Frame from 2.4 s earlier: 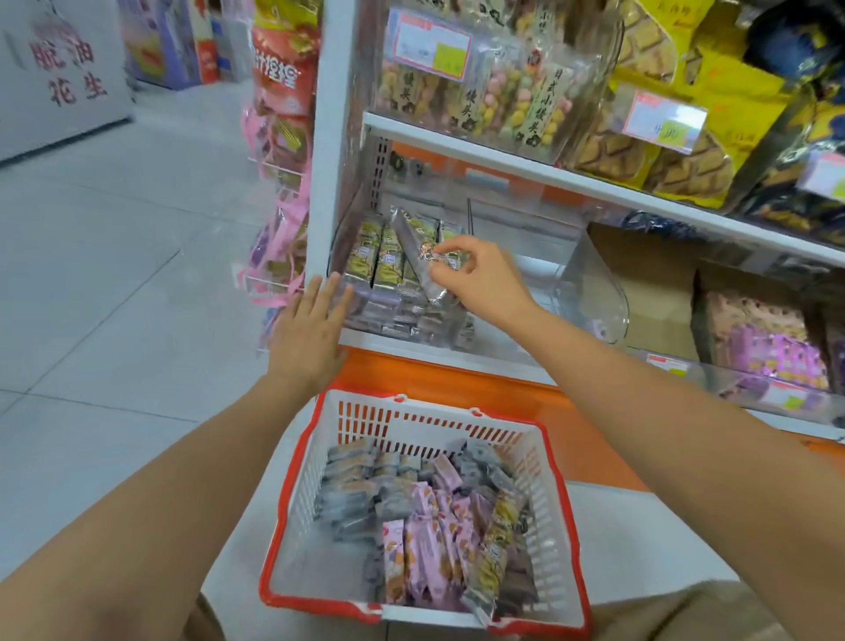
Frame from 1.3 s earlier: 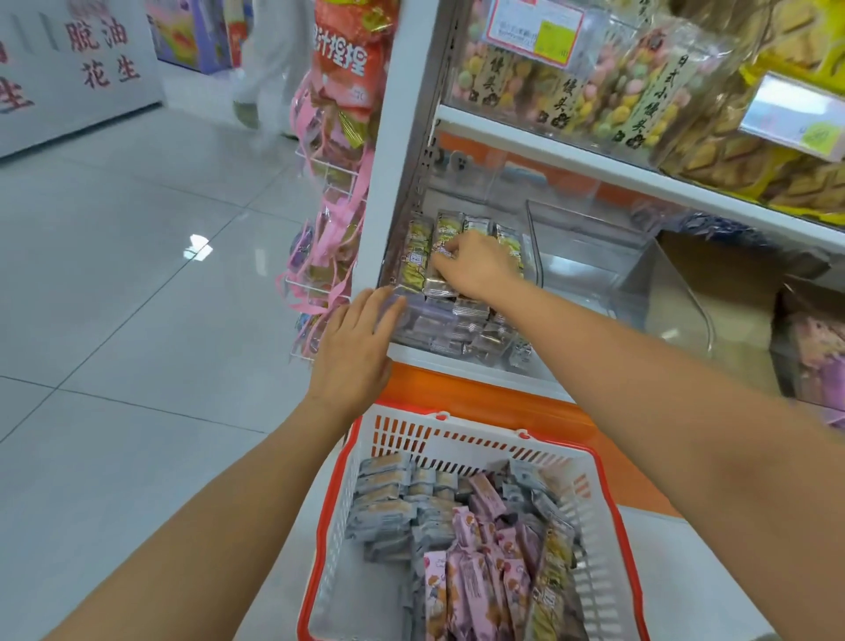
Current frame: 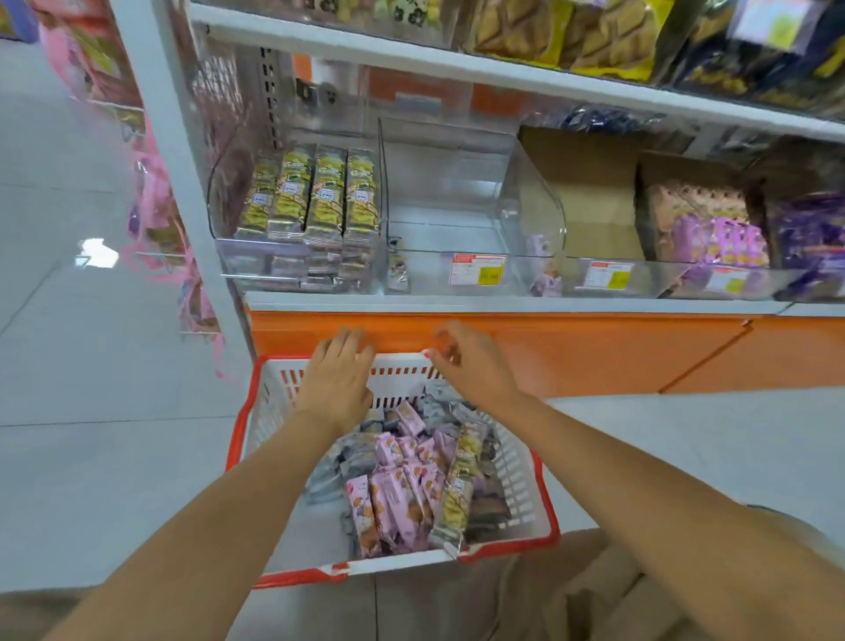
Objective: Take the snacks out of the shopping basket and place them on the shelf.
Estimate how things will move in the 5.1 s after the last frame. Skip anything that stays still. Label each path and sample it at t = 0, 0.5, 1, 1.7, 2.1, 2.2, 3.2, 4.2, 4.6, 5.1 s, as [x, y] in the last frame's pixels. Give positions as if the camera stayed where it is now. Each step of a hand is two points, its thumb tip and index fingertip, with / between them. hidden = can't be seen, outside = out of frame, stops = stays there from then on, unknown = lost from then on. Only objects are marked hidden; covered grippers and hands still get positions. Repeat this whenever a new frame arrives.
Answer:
long green and silver snack pack: [458, 486] [453, 498] [447, 410] [331, 217] [258, 179] [256, 179] [247, 187] stops
left hand: [362, 393]/[366, 348] [371, 400]/[372, 356] [346, 389]/[346, 339] [222, 308]/[215, 244] [227, 301]/[203, 231] [225, 299]/[205, 231] [226, 294]/[210, 232] [331, 379]/[333, 342] [369, 394]/[368, 347] [370, 397]/[370, 352]
right hand: [429, 349]/[431, 336] [434, 454]/[450, 431] [436, 401]/[437, 357] [319, 192]/[325, 166] [235, 143]/[249, 130] [228, 142]/[249, 126] [231, 196]/[247, 166] [380, 257]/[371, 259] [447, 436]/[453, 421] [443, 448]/[455, 453]

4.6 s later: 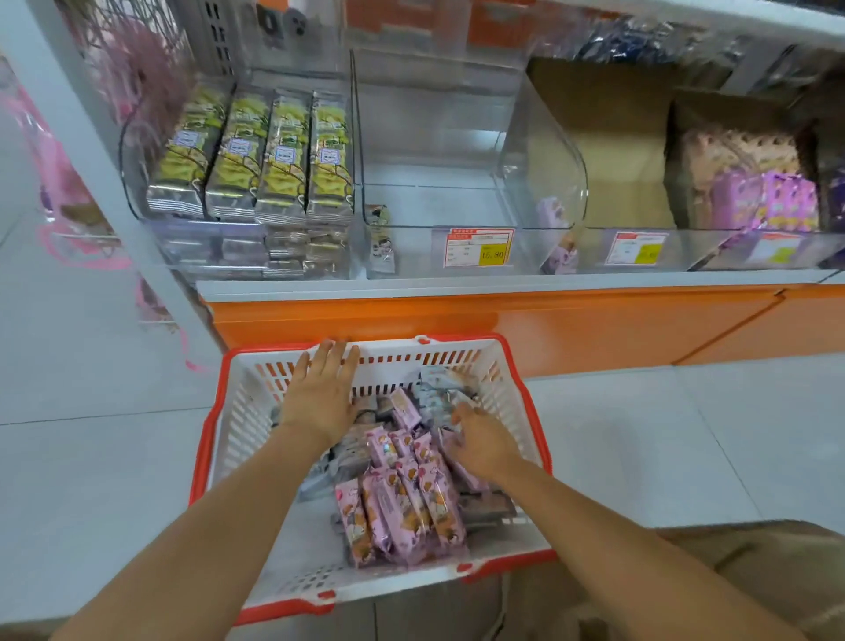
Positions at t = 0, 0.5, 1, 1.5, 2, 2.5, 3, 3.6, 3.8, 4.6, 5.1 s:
small pink snack packet: [461, 461] [453, 450] [517, 319] [607, 227] [647, 172] [574, 211] stops
small pink snack packet: [404, 408] [404, 408] [404, 408] [404, 408] [404, 408] [404, 408] [404, 408] [404, 408] [404, 408] [401, 400] [414, 382]
left hand: [358, 393]/[355, 338] [359, 393]/[358, 341] [422, 311]/[437, 263] [471, 287]/[477, 207] [523, 269]/[547, 201] [504, 283]/[535, 224] [505, 286]/[536, 223] [434, 361]/[447, 308] [402, 390]/[398, 333] [344, 396]/[350, 343] [371, 386]/[368, 343]
right hand: [446, 434]/[454, 416] [443, 448]/[456, 452] [519, 343]/[530, 317] [627, 246]/[625, 206] [665, 192]/[666, 174] [583, 212]/[593, 202] [604, 198]/[595, 215] [527, 263]/[522, 273] [460, 346]/[456, 333] [392, 421]/[398, 407] [426, 380]/[418, 364]

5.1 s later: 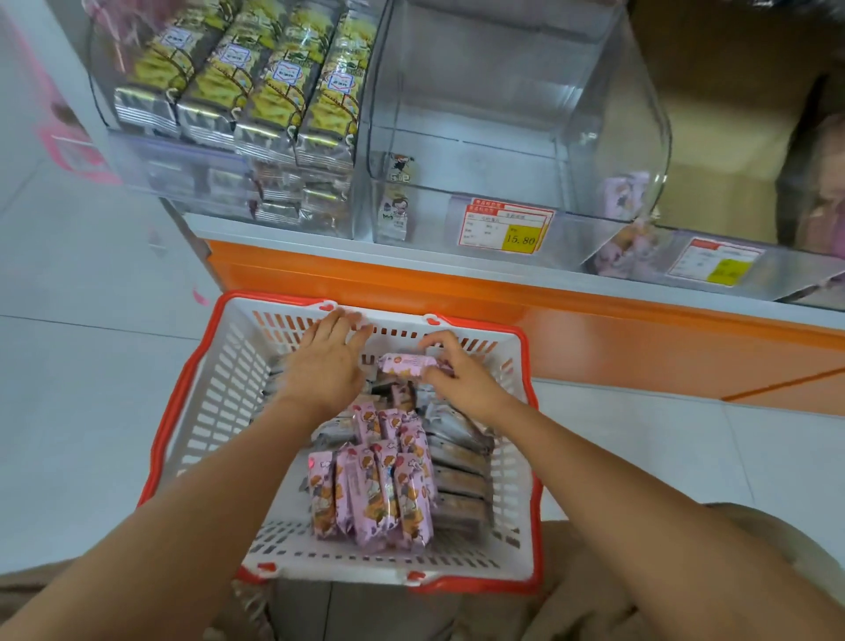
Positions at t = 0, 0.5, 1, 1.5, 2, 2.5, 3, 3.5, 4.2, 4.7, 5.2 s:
small pink snack packet: [411, 365] [493, 341] [568, 337] [678, 273] [689, 186] [669, 209] stops
small pink snack packet: hidden hidden hidden hidden hidden hidden hidden [418, 457] [420, 462] [448, 402] [707, 274]
left hand: [363, 360]/[370, 313] [456, 365]/[456, 359] [562, 357]/[532, 346] [657, 244]/[620, 233] [545, 290]/[607, 218] [546, 294]/[610, 218] [468, 350]/[497, 263] [343, 376]/[345, 319] [329, 360]/[331, 301] [344, 357]/[354, 304] [541, 309]/[584, 244]
right hand: [422, 367]/[417, 347] [511, 313]/[506, 323] [575, 338]/[588, 310] [704, 297]/[722, 251] [703, 181]/[711, 161] [697, 206]/[677, 213] [649, 241]/[624, 234] [420, 388]/[419, 355] [410, 454]/[411, 419] [447, 398]/[453, 360] [700, 264]/[727, 219]

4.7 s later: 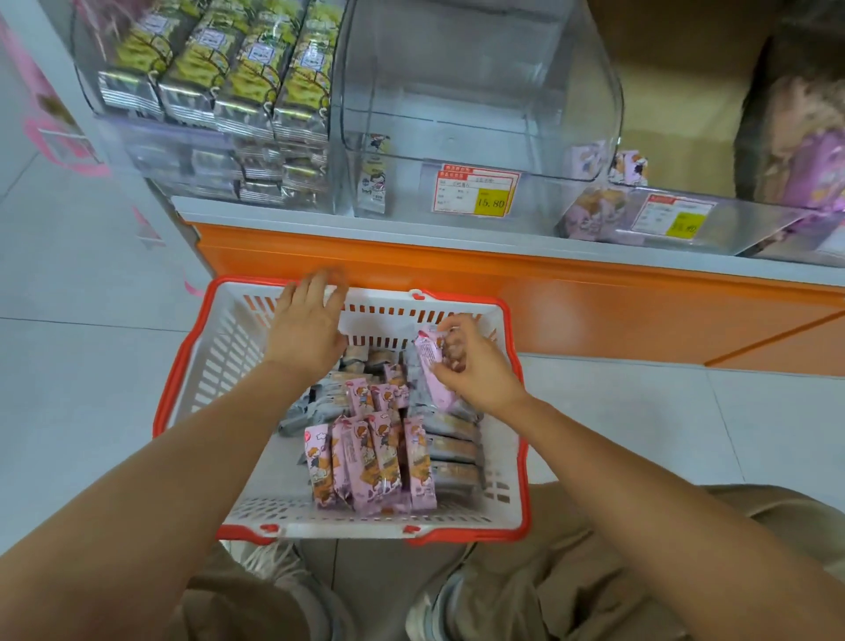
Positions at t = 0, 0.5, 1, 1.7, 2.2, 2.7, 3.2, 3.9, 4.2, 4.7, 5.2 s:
small pink snack packet: [434, 367] [655, 218] [716, 122] [663, 176] stops
small pink snack packet: [385, 452] [385, 452] [385, 452] [385, 452] [385, 452] [385, 452] [388, 426] [682, 214] [754, 152] [746, 131] [680, 183]
left hand: [334, 334]/[340, 282] [511, 265]/[548, 203] [542, 236]/[601, 159] [545, 239]/[603, 165] [381, 324]/[402, 265] [338, 342]/[339, 287] [341, 337]/[342, 283] [446, 255]/[453, 220] [447, 229]/[443, 204] [560, 228]/[596, 165] [551, 231]/[605, 159]
right hand: [434, 365]/[437, 329] [650, 211]/[671, 167] [713, 115]/[739, 82] [677, 149]/[663, 137] [495, 260]/[483, 249] [379, 416]/[385, 394] [380, 403]/[384, 384] [701, 184]/[712, 151] [783, 121]/[795, 91] [763, 86]/[772, 64] [677, 169]/[674, 161]

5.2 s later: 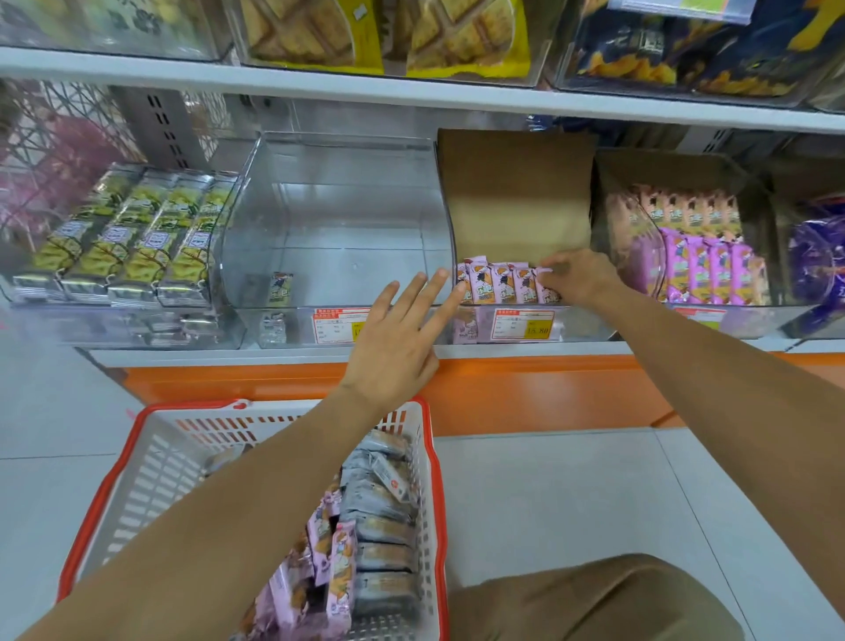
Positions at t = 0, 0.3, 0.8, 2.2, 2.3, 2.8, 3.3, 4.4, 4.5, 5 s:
small pink snack packet: [319, 543] [319, 543] [319, 543] [310, 472] [322, 455] [521, 305] [573, 252] [562, 284] stops
left hand: [428, 343]/[457, 283] [424, 348]/[459, 290] [286, 436]/[301, 384] [260, 437]/[273, 391] [271, 426]/[288, 376] [404, 359]/[435, 302] [429, 343]/[457, 276] [342, 388]/[354, 319] [287, 425]/[291, 360] [127, 581]/[93, 525]
right hand: [541, 273]/[542, 264] [553, 265]/[547, 244] [343, 401]/[340, 382] [321, 461]/[314, 421] [336, 445]/[329, 403] [530, 299]/[528, 248] [576, 251]/[580, 215] [446, 289]/[432, 280] [376, 344]/[363, 332] [258, 544]/[259, 514]

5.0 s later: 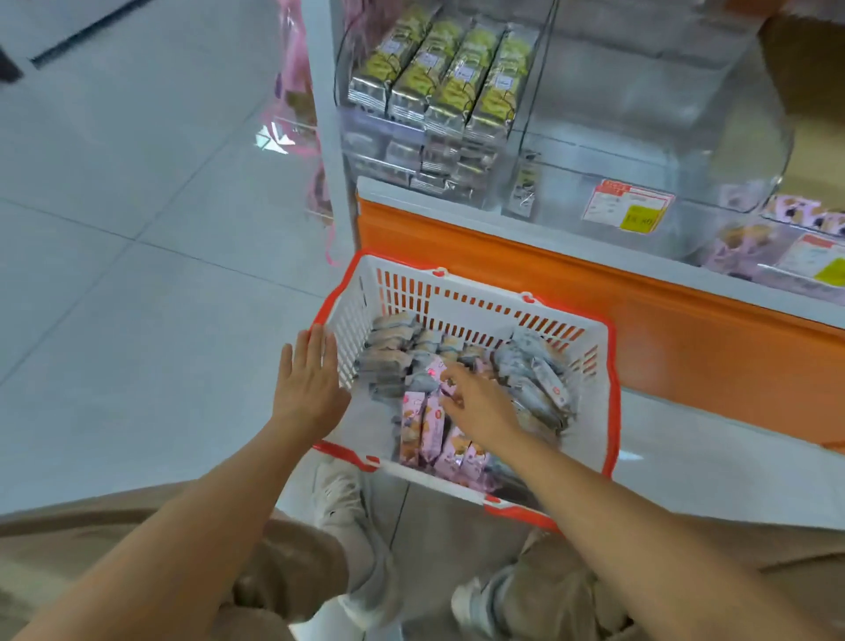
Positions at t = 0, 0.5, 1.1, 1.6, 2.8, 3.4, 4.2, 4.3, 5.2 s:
small pink snack packet: [444, 377] [447, 375] [474, 351] [634, 276] outside stops
small pink snack packet: [475, 457] [475, 457] [475, 457] [475, 457] [475, 457] [475, 457] [475, 457] [475, 457] [546, 364]
left hand: [342, 378]/[326, 325] [332, 378]/[318, 326] [340, 366]/[328, 319] [505, 313]/[536, 264] [699, 251]/[766, 189] [707, 245]/[792, 182] [477, 308]/[507, 271] [475, 314]/[497, 267] [482, 309]/[507, 271]
right hand: [441, 391]/[442, 369] [456, 393]/[445, 375] [469, 347]/[471, 327] [644, 280]/[655, 249] outside outside [544, 341]/[546, 331] [517, 372]/[521, 359] [547, 364]/[550, 335]

